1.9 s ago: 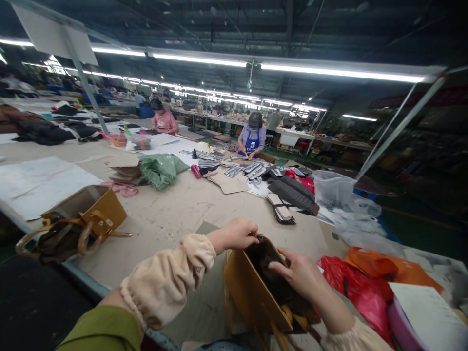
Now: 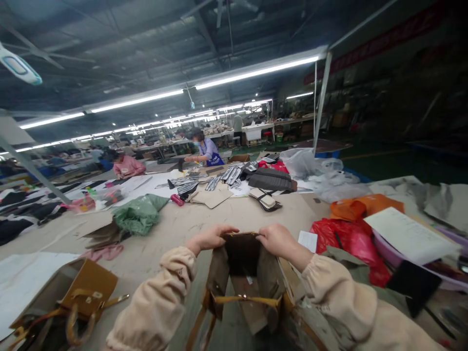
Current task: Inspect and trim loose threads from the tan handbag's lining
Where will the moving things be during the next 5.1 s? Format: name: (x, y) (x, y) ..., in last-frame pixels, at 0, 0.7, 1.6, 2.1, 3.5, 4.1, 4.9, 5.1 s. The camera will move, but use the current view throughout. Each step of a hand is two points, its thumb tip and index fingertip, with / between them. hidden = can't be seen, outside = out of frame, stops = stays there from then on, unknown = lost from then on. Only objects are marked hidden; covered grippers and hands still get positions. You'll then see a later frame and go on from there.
tan handbag: (245, 288) (261, 291) (262, 287) (260, 288) (256, 284) stops
left hand: (224, 247)/(241, 234) (250, 244)/(252, 244) (249, 239)/(250, 237) (248, 236)/(249, 238) (241, 241)/(241, 234) (239, 234)/(240, 236) (240, 237)/(242, 235) (241, 236)/(245, 233)
right hand: (258, 236)/(262, 241) (261, 238)/(265, 243) (260, 239)/(258, 236) (259, 239)/(258, 236) (251, 233)/(252, 234) (250, 234)/(246, 228) (248, 228)/(246, 230) (249, 230)/(246, 232)

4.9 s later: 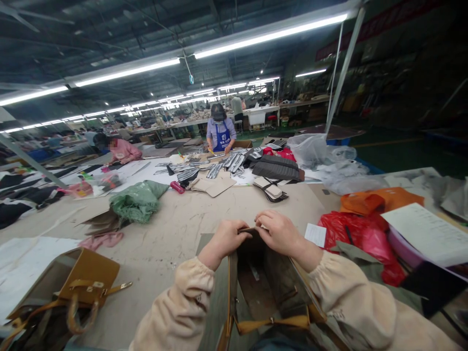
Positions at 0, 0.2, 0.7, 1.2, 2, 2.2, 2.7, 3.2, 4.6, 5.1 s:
tan handbag: (267, 291) (267, 291) (268, 289) (267, 290) (264, 289) (265, 287) (267, 284) (270, 286) hidden (262, 281)
left hand: (250, 235)/(252, 233) (251, 234)/(255, 231) (251, 231)/(253, 234) (254, 239)/(253, 228) (249, 228)/(248, 234) (245, 232)/(247, 221) (242, 222)/(240, 224) (237, 218)/(239, 229) unknown
right hand: (259, 227)/(257, 229) (261, 229)/(257, 231) (264, 233)/(255, 228) (256, 229)/(259, 232) (251, 226)/(257, 229) (253, 222)/(259, 225) (255, 223)/(261, 225) (249, 224)/(255, 226) unknown

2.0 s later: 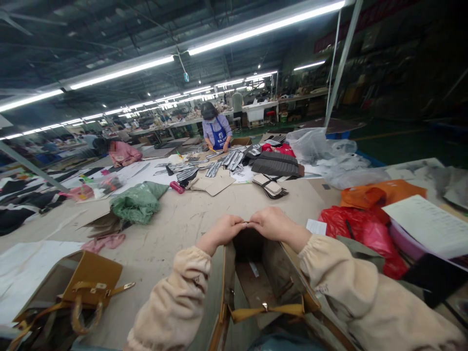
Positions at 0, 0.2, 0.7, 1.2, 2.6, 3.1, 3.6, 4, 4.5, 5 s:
tan handbag: (263, 288) (264, 285) (266, 282) (269, 285) hidden (259, 281) (277, 284) (295, 288) (334, 302) (385, 331)
left hand: (247, 227)/(246, 233) (243, 231)/(245, 220) (240, 221)/(239, 223) (234, 218)/(237, 228) unknown

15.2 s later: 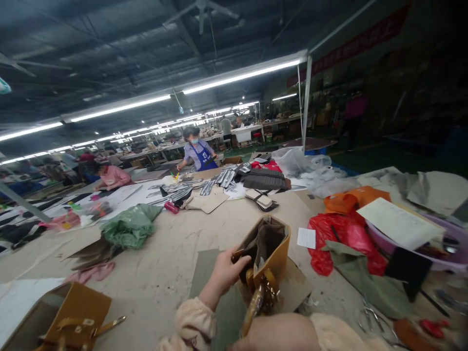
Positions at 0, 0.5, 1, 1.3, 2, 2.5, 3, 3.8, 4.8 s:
tan handbag: (263, 258) (255, 268) (257, 273) (259, 269) (261, 270) (261, 268) (261, 268) (264, 268) (268, 264)
left hand: (246, 257)/(247, 248) (241, 254)/(245, 253) (232, 258)/(236, 259) (239, 256)/(241, 250) (238, 251)/(240, 249) (239, 251)/(240, 250) (239, 251)/(240, 251) (235, 254)/(241, 246) (241, 242)/(242, 244)
right hand: outside (257, 247)/(251, 238) (254, 252)/(261, 252) (257, 245)/(263, 245) (254, 237)/(260, 239) (254, 236)/(260, 238) (254, 236)/(254, 234) (253, 235)/(257, 237) (265, 231)/(261, 221)

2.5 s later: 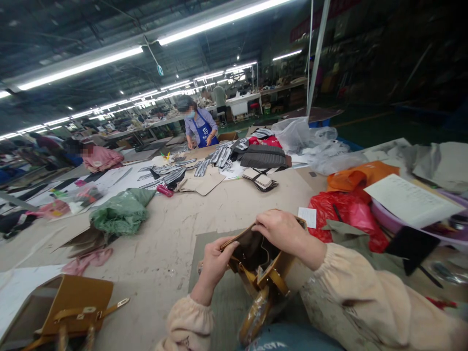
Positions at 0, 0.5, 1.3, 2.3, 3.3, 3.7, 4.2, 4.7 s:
tan handbag: (263, 261) (264, 262) (267, 261) (271, 256) (269, 256) (271, 256) stops
left hand: (238, 243)/(239, 241) (238, 244)/(239, 242) (234, 247)/(240, 238) (240, 233)/(241, 234) (246, 233)/(242, 227) (252, 219)/(249, 223) (251, 220)/(247, 227) (252, 221)/(251, 225)
right hand: (255, 226)/(261, 227) (254, 226)/(255, 224) (254, 224)/(259, 226) (268, 219)/(262, 208) (264, 215)/(267, 214) (265, 213)/(268, 213) (271, 213)/(272, 211) (269, 210)/(271, 211)

